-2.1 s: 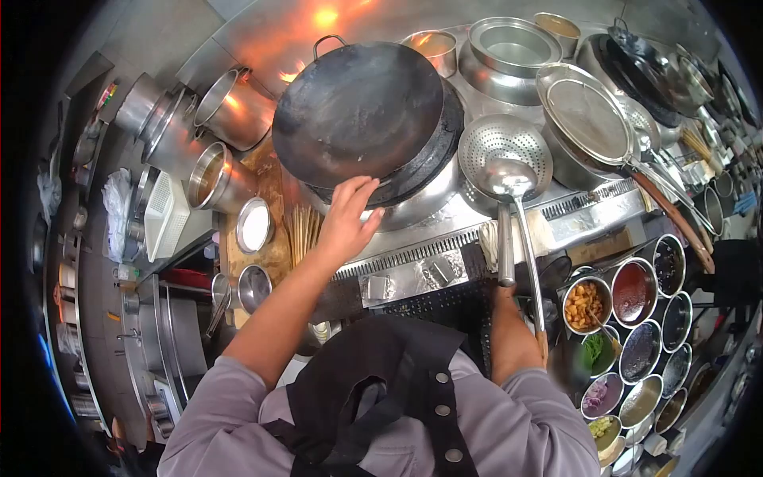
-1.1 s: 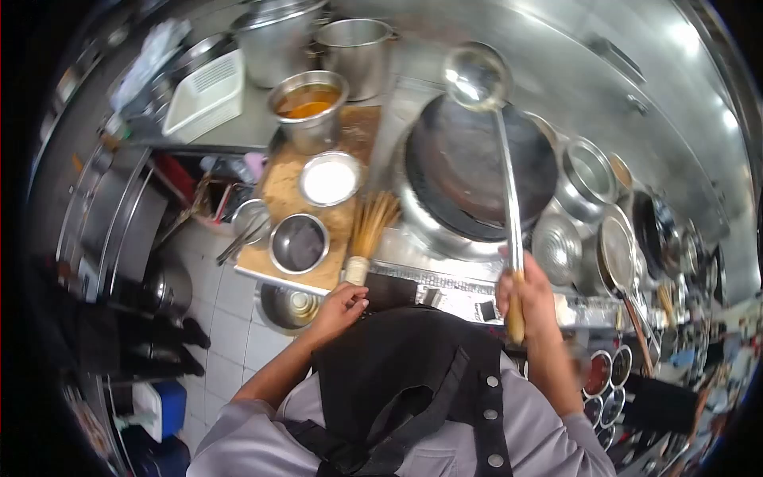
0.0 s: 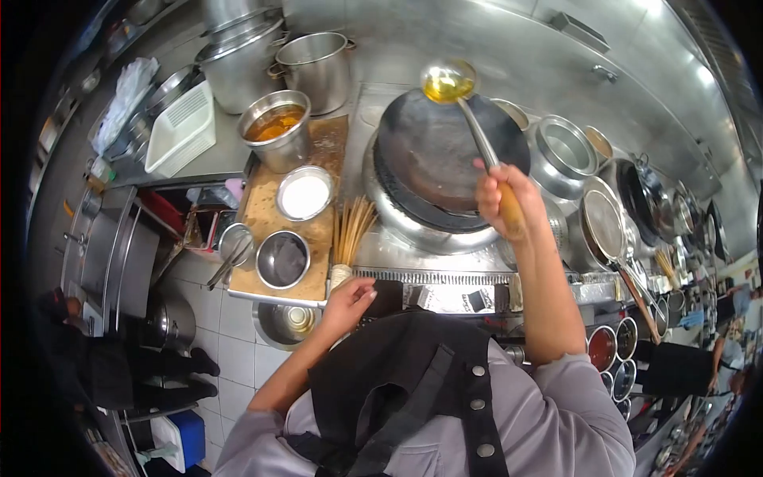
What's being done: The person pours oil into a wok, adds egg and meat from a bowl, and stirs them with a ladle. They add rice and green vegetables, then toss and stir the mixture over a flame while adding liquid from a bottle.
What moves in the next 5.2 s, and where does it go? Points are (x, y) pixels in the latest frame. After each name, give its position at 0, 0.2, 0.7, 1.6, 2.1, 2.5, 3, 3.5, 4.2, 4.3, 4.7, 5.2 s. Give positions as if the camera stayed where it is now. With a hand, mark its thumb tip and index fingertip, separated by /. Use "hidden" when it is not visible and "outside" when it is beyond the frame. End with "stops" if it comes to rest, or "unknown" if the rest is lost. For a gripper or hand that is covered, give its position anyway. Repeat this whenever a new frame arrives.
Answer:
steel ladle with wooden handle: (477, 134) (515, 186) (525, 236) (507, 208) (515, 189) (435, 203) (317, 126) (527, 197) (563, 244) (572, 237) (488, 155) (305, 109)
left hand: (373, 291)/(372, 279) (449, 249)/(450, 228) (467, 221)/(474, 209) (340, 370)/(337, 363) (322, 361)/(317, 352) (317, 361)/(312, 354) (308, 370)/(302, 366) (335, 383)/(328, 378) (378, 371)/(370, 365) (366, 376)/(359, 369) (327, 372)/(320, 366) (312, 393)/(308, 389)
right hand: (502, 163)/(479, 158) (514, 209)/(509, 208) (519, 282)/(521, 268) (490, 252)/(503, 228) (513, 230)/(521, 205) (494, 226)/(490, 236) (321, 179)/(337, 141) (523, 236)/(528, 208) (604, 260)/(602, 264) (603, 258)/(599, 256) (528, 163)/(525, 175) (315, 158)/(327, 120)

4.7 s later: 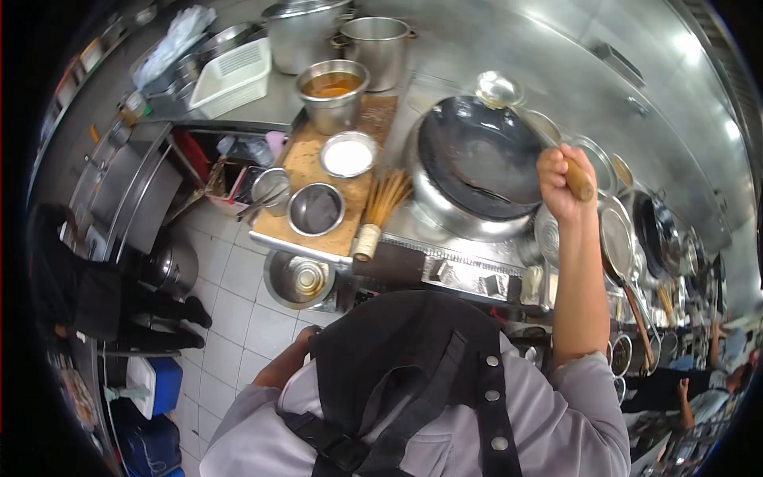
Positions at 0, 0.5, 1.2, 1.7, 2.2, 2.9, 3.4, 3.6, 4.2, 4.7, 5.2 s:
steel ladle with wooden handle: (536, 131) (388, 66) (546, 200) (444, 107) (514, 133) (571, 223) (492, 160) (412, 99) (542, 215) (610, 451) outside
left hand: (329, 335)/(323, 328) (308, 354)/(304, 351) (364, 334)/(364, 326) (324, 345)/(319, 346) (331, 346)/(328, 342) (395, 313)/(392, 310) (337, 304)/(334, 301) (316, 320)/(312, 321) (311, 313)/(311, 310) (417, 344)/(419, 340) outside
right hand: (567, 143)/(563, 152) (390, 107)/(402, 82) (543, 238)/(548, 221) (481, 123)/(477, 131) (524, 196)/(530, 164) (569, 274)/(573, 250) (518, 190)/(516, 186) (444, 120)/(436, 116) (531, 298)/(545, 273) outside/(550, 474) outside

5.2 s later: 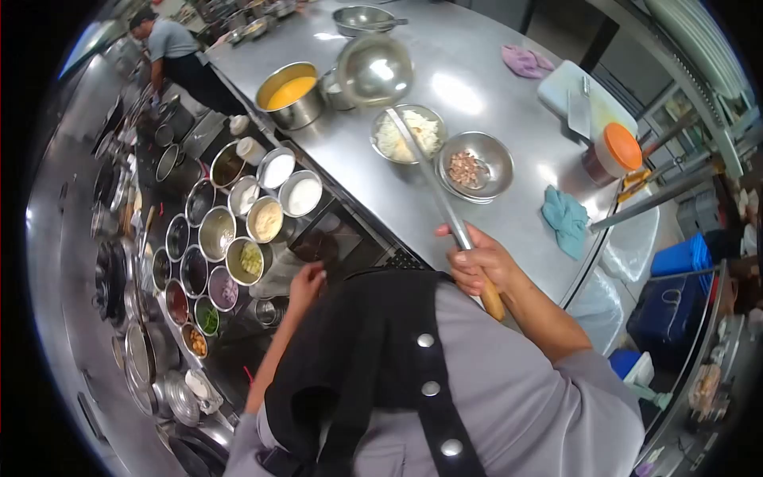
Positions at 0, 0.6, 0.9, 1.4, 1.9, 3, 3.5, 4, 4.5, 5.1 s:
steel ladle with wooden handle: (427, 171) (567, 204) (542, 183) (511, 167) (476, 174) (453, 173) (460, 173) (627, 337) (560, 365) (564, 256)
steel bowl of white rice: (408, 134) (408, 134) (408, 134) (408, 134) (408, 134) (405, 127) (409, 128) (406, 130) (407, 131) (392, 112)
left hand: (324, 270)/(321, 264) (452, 151)/(450, 136) (451, 152)/(443, 142) (443, 162)/(440, 163) (371, 136)/(367, 137) (384, 128)/(381, 129) (384, 134)/(382, 134) (382, 144)/(381, 141) (377, 138)/(373, 138) (368, 128)/(369, 125)
right hand: (457, 259)/(437, 233) (531, 301)/(534, 270) (514, 288)/(513, 256) (489, 279)/(490, 246) (467, 268)/(474, 239) (470, 255)/(465, 231) (473, 252)/(468, 228) (556, 438)/(570, 395) (514, 396)/(531, 386) (513, 371)/(520, 325)

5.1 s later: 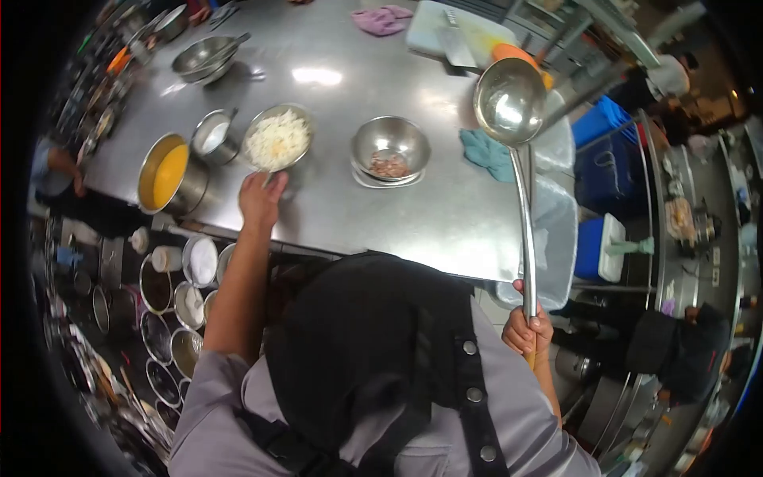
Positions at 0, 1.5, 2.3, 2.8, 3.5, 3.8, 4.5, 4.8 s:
steel ladle with wooden handle: (523, 203) (166, 211) (189, 215) (253, 357) outside outside outside outside
steel bowl for diced meat: (390, 149) (213, 237) (197, 221) (231, 314) outside outside outside outside
left hand: (265, 170)/(263, 166) (214, 264)/(210, 268) (203, 239)/(200, 240) (235, 333)/(233, 338) outside outside outside outside
right hand: (534, 318)/(516, 279) (181, 215)/(184, 208) (241, 193)/(221, 212) (342, 357)/(312, 335) outside outside outside outside

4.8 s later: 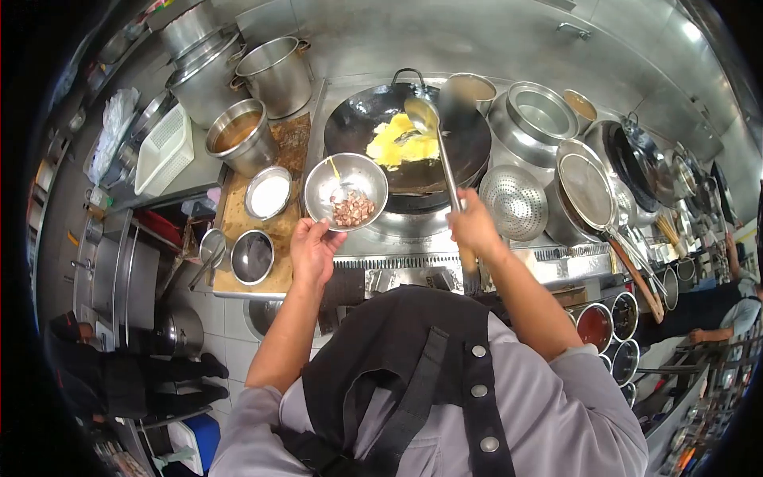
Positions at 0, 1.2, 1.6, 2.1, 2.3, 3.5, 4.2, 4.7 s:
steel ladle with wooden handle: (446, 171) (434, 176) (441, 164) (448, 169) (437, 194) (454, 209) (462, 220) (462, 220)
steel bowl for diced meat: (346, 191) (343, 192) (345, 195) (327, 187) (313, 169) (348, 98) outside outside
left hand: (323, 216)/(318, 222) (320, 213)/(317, 220) (321, 216)/(317, 222) (306, 211)/(301, 216) (293, 196)/(288, 198) (334, 121)/(332, 119) (515, 458)/(522, 456) outside
right hand: (449, 210)/(454, 190) (456, 215)/(454, 200) (448, 211)/(450, 193) (456, 206)/(461, 190) (468, 243)/(464, 221) (501, 265)/(509, 243) outside outside

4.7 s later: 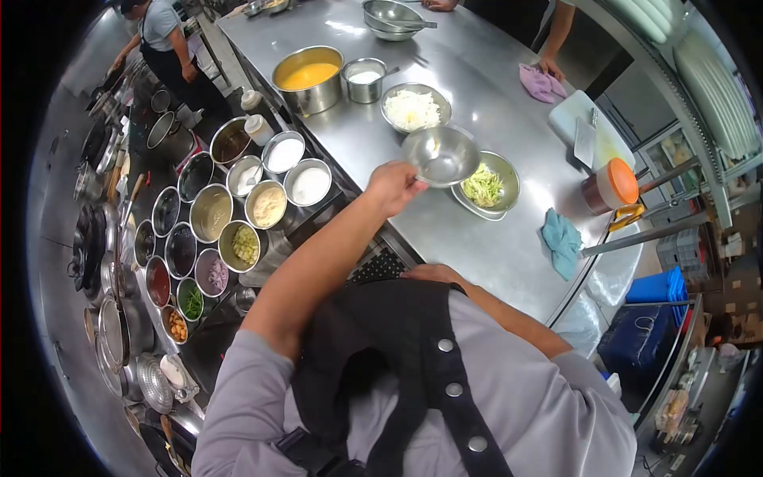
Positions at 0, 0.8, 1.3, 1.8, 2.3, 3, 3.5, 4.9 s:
black wok: (161, 444) (161, 444) (161, 444) (161, 444) (161, 444) (181, 467) (193, 465) (182, 466)
steel ladle with wooden handle: (173, 445) (173, 445) (173, 445) (173, 454) (155, 436) (168, 448) (164, 449) (170, 465)
steel bowl for diced meat: (440, 155) (403, 160) hidden hidden hidden hidden hidden hidden
red stove valve lever: (207, 387) (222, 374) hidden hidden hidden hidden hidden hidden
left hand: (416, 163)/(416, 164) (219, 350)/(210, 352) (233, 347)/(224, 345) (222, 359)/(210, 357) (224, 362)/(219, 359) (174, 469)/(173, 470) (194, 463)/(198, 466) (181, 469)/(184, 470)
right hand: (416, 288)/(399, 272) (358, 279)/(352, 271) (160, 431)/(148, 435) (174, 442)/(163, 445) (158, 434)/(154, 430) (153, 424)/(154, 429) (161, 428)/(152, 432) (166, 464)/(166, 461)

